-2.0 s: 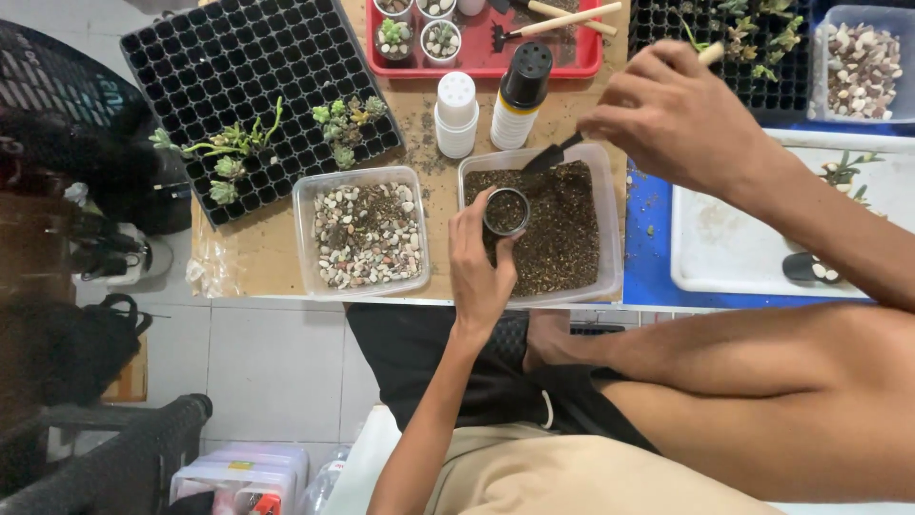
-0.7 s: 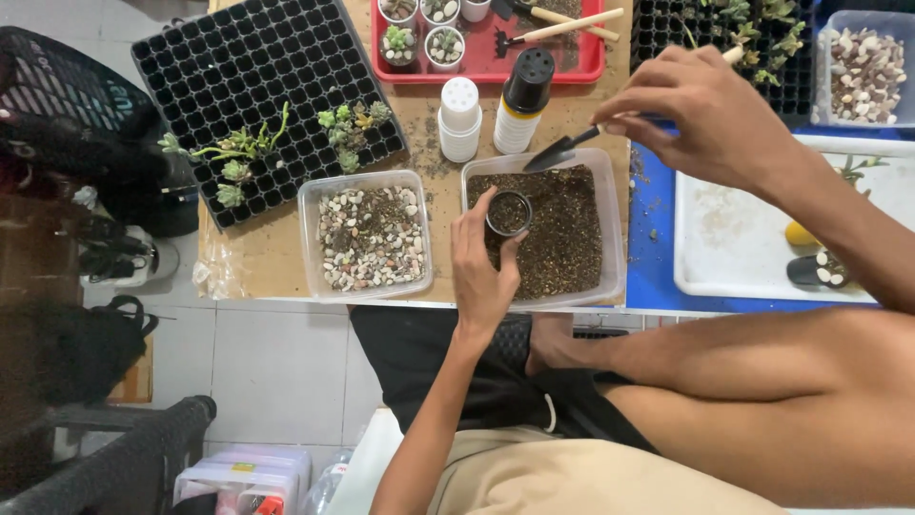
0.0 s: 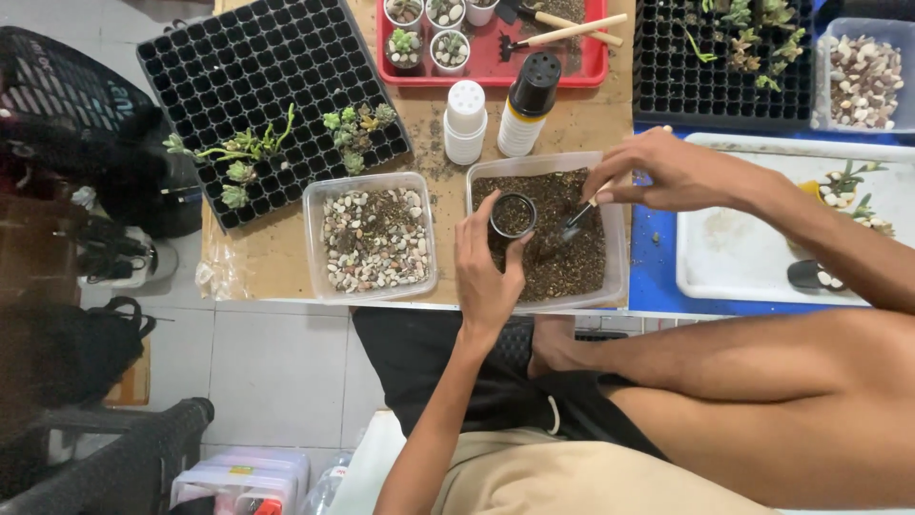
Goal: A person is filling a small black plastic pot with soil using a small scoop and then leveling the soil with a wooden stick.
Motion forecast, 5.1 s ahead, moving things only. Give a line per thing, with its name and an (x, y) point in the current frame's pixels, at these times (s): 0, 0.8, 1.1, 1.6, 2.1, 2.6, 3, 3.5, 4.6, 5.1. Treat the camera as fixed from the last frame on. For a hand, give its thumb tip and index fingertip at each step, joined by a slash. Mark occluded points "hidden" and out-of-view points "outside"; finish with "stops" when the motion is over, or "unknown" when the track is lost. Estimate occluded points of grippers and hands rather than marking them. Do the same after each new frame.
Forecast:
small black scoop with wooden handle: (603, 196) (622, 124) (591, 200) (607, 168) (613, 124) (588, 222) (607, 160) (610, 128) (611, 121) (593, 171)
left hand: (525, 237)/(497, 192) (534, 237)/(501, 194) (533, 237)/(499, 199) (537, 235)/(492, 206) (541, 238)/(499, 204) (537, 246)/(506, 209) (533, 237)/(488, 210) (541, 242)/(501, 207) (536, 240)/(501, 198) (537, 237)/(506, 195)
right hand: (603, 199)/(592, 201) (619, 131)/(610, 124) (578, 212)/(580, 208) (601, 182)/(594, 180) (613, 142)/(593, 137) (588, 233)/(583, 233) (617, 169)/(601, 160) (608, 139)/(596, 132) (615, 141)/(594, 138) (593, 176)/(584, 175)

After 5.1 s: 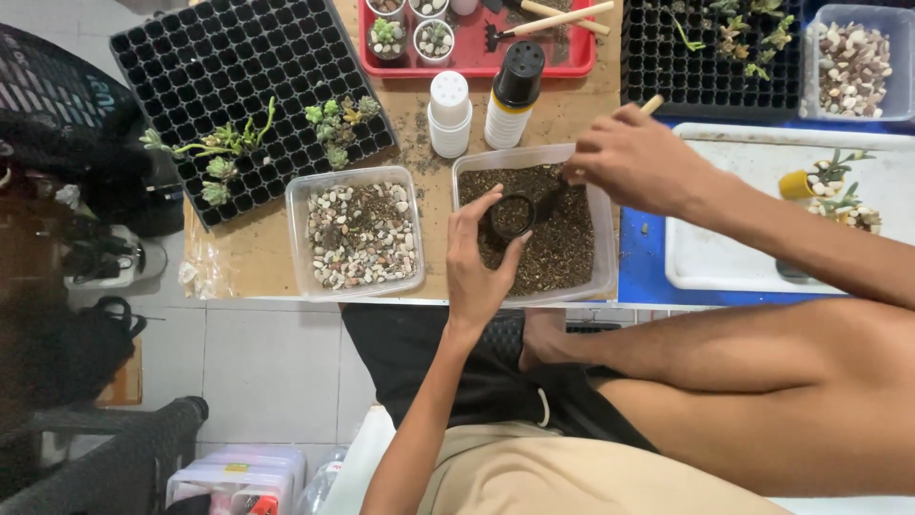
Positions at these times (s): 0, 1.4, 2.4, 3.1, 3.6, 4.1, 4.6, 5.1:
small black scoop with wooden handle: (585, 167) (603, 116) (597, 127) (576, 226) (610, 137) (602, 126) (574, 206) (602, 145)
left hand: (529, 234)/(498, 192) (518, 238)/(489, 195) (528, 240)/(491, 203) (533, 236)/(485, 211) (536, 246)/(497, 200) (535, 241)/(496, 201) (527, 230)/(486, 186) (540, 246)/(507, 206)
right hand: (585, 172)/(576, 171) (593, 124)/(582, 122) (599, 142)/(582, 141) (568, 238)/(571, 238) (612, 148)/(601, 144) (598, 133)/(590, 129) (572, 214)/(573, 214) (610, 150)/(591, 147)

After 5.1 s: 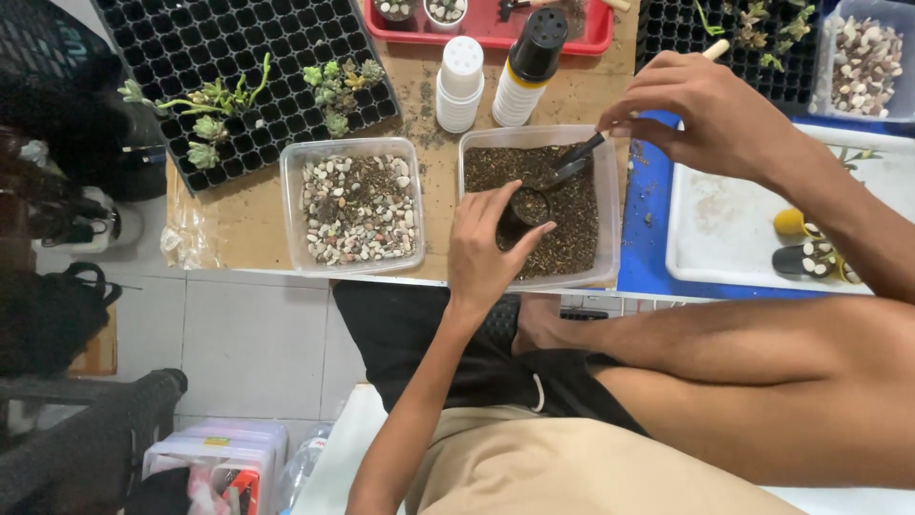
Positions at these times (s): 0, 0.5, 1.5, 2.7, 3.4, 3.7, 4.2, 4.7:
small black plastic pot: (528, 209) (522, 201) (518, 197) (521, 195) (507, 193) (506, 193) (519, 196) (510, 194)
small black scoop with wooden handle: (620, 124) (608, 152) (608, 112) (608, 118) (574, 212) (620, 144) (609, 115) (580, 205)
left hand: (549, 226)/(517, 183) (540, 223)/(515, 174) (531, 221)/(505, 173) (541, 218)/(508, 173) (533, 216)/(490, 169) (536, 218)/(491, 175) (544, 222)/(506, 176) (541, 216)/(494, 174)
right hand: (628, 130)/(609, 125) (609, 155)/(597, 148) (607, 128)/(592, 125) (611, 132)/(598, 130) (572, 219)/(569, 220) (628, 157)/(612, 146) (613, 120)/(608, 111) (576, 218)/(573, 216)

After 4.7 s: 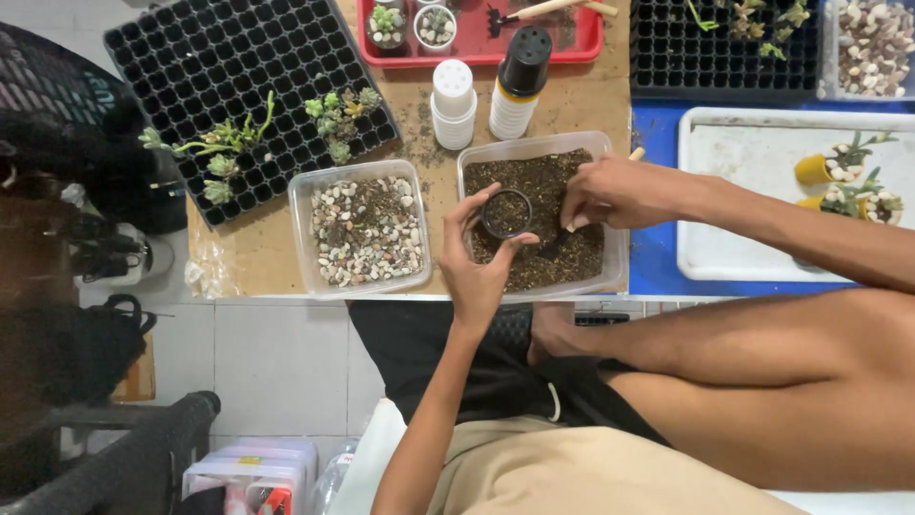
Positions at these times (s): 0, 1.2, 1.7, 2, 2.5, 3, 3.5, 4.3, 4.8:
small black scoop with wooden handle: (580, 216) (584, 220) (609, 152) (600, 134) (596, 183) (600, 183) (591, 138) (582, 207) (600, 141)
right hand: (577, 229)/(574, 227) (592, 226)/(577, 228) (620, 157)/(602, 151) (619, 138)/(601, 135) (592, 193)/(584, 193) (610, 187)/(590, 188) (595, 147)/(579, 145) (582, 213)/(580, 213) (608, 146)/(595, 143)

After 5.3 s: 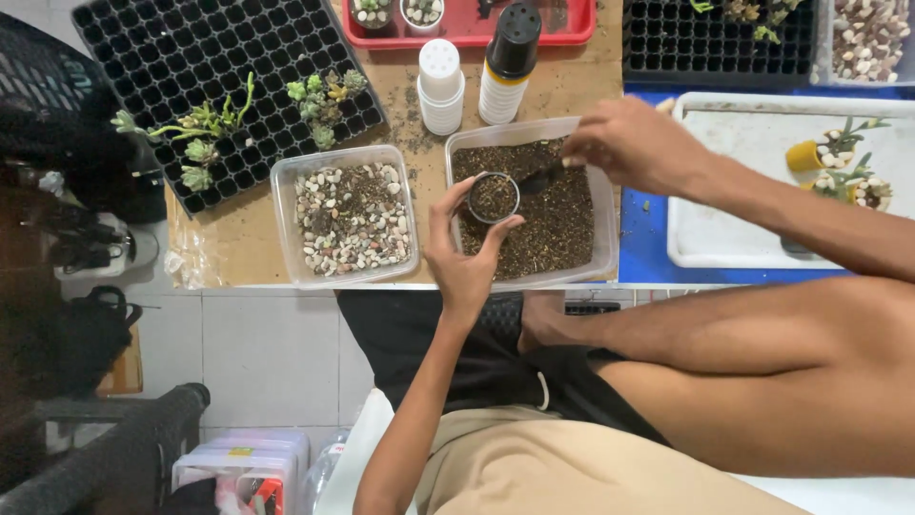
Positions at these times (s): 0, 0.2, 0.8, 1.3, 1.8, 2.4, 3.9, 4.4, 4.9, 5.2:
small black scoop with wooden handle: (582, 152) (571, 188) (595, 121) (581, 130) (565, 162) (563, 176) (564, 181) (567, 171) (565, 192) (566, 201)
right hand: (583, 157)/(575, 158) (563, 196)/(561, 194) (595, 130)/(582, 125) (583, 140)/(568, 133) (579, 169)/(558, 165) (568, 180)/(557, 177) (571, 189)/(559, 181) (584, 179)/(562, 173) (571, 190)/(566, 190) (566, 209)/(564, 203)

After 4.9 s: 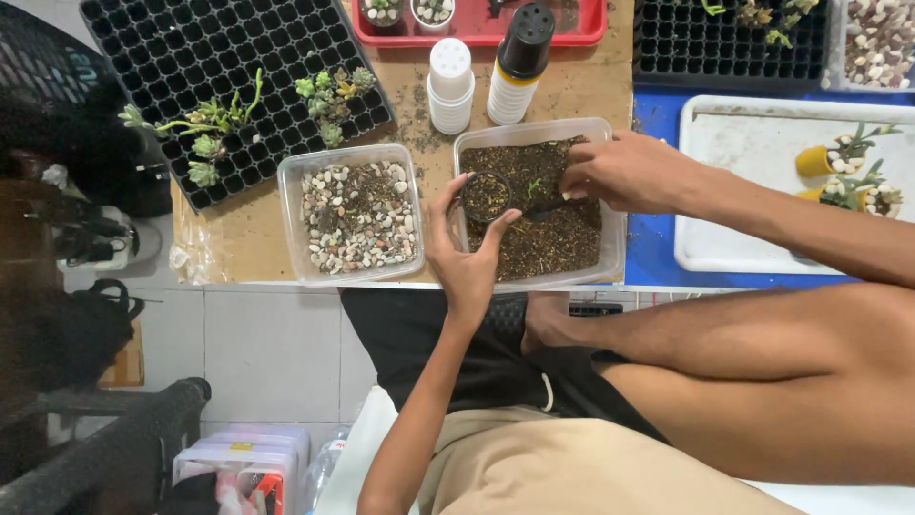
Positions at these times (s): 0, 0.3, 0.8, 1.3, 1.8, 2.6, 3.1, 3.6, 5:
small black plastic pot: (486, 196) (484, 197) (498, 200) (503, 203) (498, 197) (508, 200) stops
small black scoop with wooden handle: (573, 192) (574, 201) (594, 132) (591, 116) (567, 205) (586, 127) (572, 151) (570, 144) (564, 160)
left hand: (521, 214)/(465, 178) (521, 214)/(465, 179) (524, 223)/(482, 179) (530, 225)/(488, 180) (528, 219)/(482, 176) (531, 222)/(494, 175) (534, 222)/(497, 177) (537, 227)/(497, 181) (535, 228)/(470, 175)
right hand: (579, 191)/(573, 190) (573, 210)/(572, 204) (602, 139)/(586, 139) (597, 119)/(582, 114) (558, 216)/(557, 211) (590, 140)/(572, 132) (586, 154)/(565, 154) (581, 148)/(564, 144) (569, 166)/(563, 156)

